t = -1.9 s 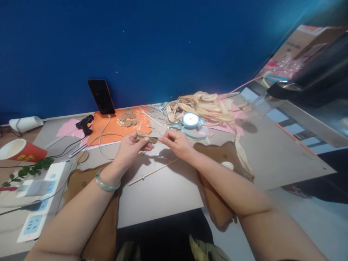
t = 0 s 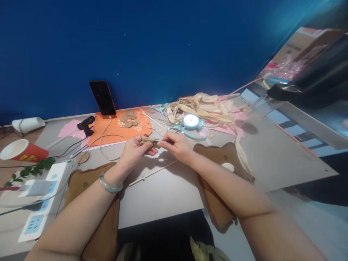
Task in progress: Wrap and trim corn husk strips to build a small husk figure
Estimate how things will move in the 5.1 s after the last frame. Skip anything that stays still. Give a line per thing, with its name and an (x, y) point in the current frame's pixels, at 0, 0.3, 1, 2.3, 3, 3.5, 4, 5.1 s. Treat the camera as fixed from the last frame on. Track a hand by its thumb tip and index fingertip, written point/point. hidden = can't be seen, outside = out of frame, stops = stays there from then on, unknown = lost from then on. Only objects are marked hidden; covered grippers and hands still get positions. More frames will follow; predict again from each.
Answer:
small folded corn husk piece: (151, 142) (150, 143) (151, 144) (145, 137) (148, 139) (148, 139) (149, 140) (150, 142)
small dark thread snips: (157, 141) (157, 141) (158, 143) (160, 133) (158, 137) (157, 139) (158, 139) (160, 142)
left hand: (157, 141)/(152, 143) (159, 143)/(154, 145) (161, 146)/(155, 146) (149, 137)/(146, 137) (151, 140)/(152, 139) (152, 140)/(152, 139) (154, 140)/(151, 139) (158, 143)/(154, 144)
right hand: (158, 142)/(165, 146) (157, 143)/(164, 147) (156, 145)/(163, 148) (162, 133)/(170, 141) (158, 140)/(166, 143) (158, 141)/(167, 144) (158, 141)/(166, 145) (156, 143)/(165, 147)

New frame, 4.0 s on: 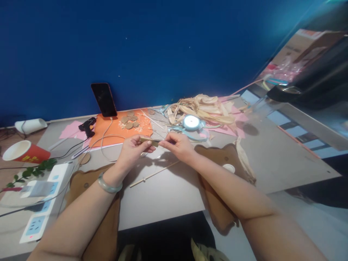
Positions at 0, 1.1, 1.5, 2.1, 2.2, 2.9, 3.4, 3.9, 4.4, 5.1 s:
small folded corn husk piece: (150, 141) (151, 143) (151, 144) (153, 146) (153, 146) (157, 151) (147, 140) (145, 137) (147, 138) (148, 139)
small dark thread snips: (159, 141) (161, 143) (162, 144) (162, 145) (162, 145) (161, 146) (167, 147) (164, 136) (160, 136) (159, 138)
left hand: (154, 141)/(152, 140) (159, 144)/(155, 145) (161, 145)/(155, 146) (164, 146)/(157, 148) (164, 146)/(157, 147) (164, 153)/(160, 152) (153, 139)/(149, 141) (150, 138)/(145, 136) (149, 137)/(147, 136) (152, 138)/(150, 139)
right hand: (159, 142)/(167, 146) (157, 144)/(166, 148) (157, 145)/(165, 148) (156, 146)/(165, 149) (156, 146)/(165, 149) (157, 143)/(165, 148) (163, 150)/(166, 141) (164, 140)/(168, 141) (162, 136)/(171, 143) (162, 137)/(169, 143)

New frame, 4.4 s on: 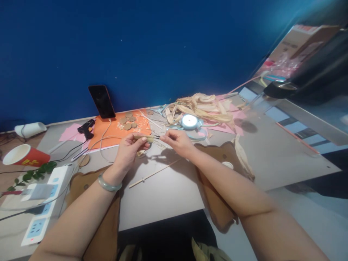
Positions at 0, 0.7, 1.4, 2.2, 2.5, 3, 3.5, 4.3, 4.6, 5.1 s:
small folded corn husk piece: (145, 138) (146, 139) (133, 132) (133, 132) (134, 132) stops
small dark thread snips: (158, 136) (157, 138) (159, 156) (162, 155) (166, 145) (170, 140) (178, 126) (185, 116) (174, 130) (170, 133)
left hand: (147, 137)/(145, 137) (150, 139)/(148, 139) (137, 132)/(133, 133) (137, 133)/(134, 133) (137, 133)/(134, 134) (137, 132)/(134, 133) (138, 134)/(135, 135) stops
right hand: (160, 136)/(169, 142) (159, 137)/(167, 142) (164, 157)/(156, 155) (169, 156)/(169, 156) (172, 146)/(172, 146) (177, 142)/(174, 135) (182, 132)/(178, 127) (184, 123)/(181, 124) (177, 133)/(175, 132) (175, 134)/(176, 135)

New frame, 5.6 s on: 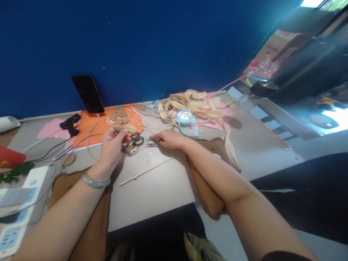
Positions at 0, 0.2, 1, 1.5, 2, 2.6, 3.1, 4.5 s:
small folded corn husk piece: (126, 129) (125, 130) (125, 129) (126, 131) (125, 130) (121, 127) (139, 136) (140, 139)
small dark thread snips: (154, 140) (156, 146) (164, 129) (158, 133) (155, 138) (155, 136) (155, 129) (156, 131)
left hand: (129, 129)/(125, 130) (129, 129)/(126, 130) (129, 129)/(125, 128) (131, 130)/(127, 130) (128, 130)/(125, 130) (125, 128)/(121, 129) (144, 135)/(142, 137) (149, 140)/(147, 140)
right hand: (159, 142)/(150, 139) (162, 145)/(152, 144) (170, 134)/(166, 133) (164, 134)/(164, 134) (161, 137)/(161, 136) (162, 139)/(161, 140) (148, 137)/(148, 136) (148, 138)/(152, 140)

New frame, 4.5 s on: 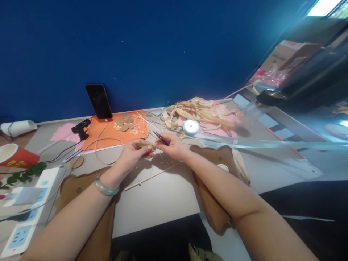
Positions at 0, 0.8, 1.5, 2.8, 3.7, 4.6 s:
small folded corn husk piece: (146, 145) (133, 134) stops
small dark thread snips: (161, 138) (167, 134) (159, 154) (166, 137) (161, 149) (159, 150)
left hand: (154, 146)/(152, 146) (137, 134)/(135, 135) stops
right hand: (154, 144)/(157, 146) (162, 141)/(165, 142) (167, 155)/(167, 156) (167, 145)/(163, 145) (165, 154)/(164, 155) (163, 155)/(165, 157)

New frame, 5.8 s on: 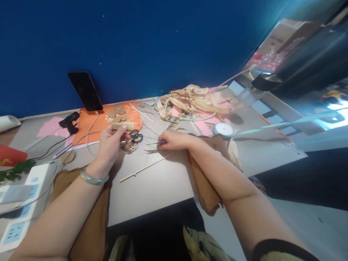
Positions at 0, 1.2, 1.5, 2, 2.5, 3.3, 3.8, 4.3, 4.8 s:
small folded corn husk piece: (123, 126) (124, 127) (131, 129) (140, 135) stops
small dark thread snips: (156, 143) (152, 149) (163, 118) (151, 130) (157, 127) (147, 131) stops
left hand: (127, 126)/(125, 128) (128, 126)/(126, 128) (135, 130)/(134, 133) (145, 135)/(144, 137) (141, 133)/(143, 135) (138, 132)/(139, 132) stops
right hand: (162, 148)/(162, 149) (157, 152)/(156, 151) (153, 127)/(155, 126) (146, 137)/(152, 139) (149, 132)/(153, 135) (149, 133)/(156, 139) stops

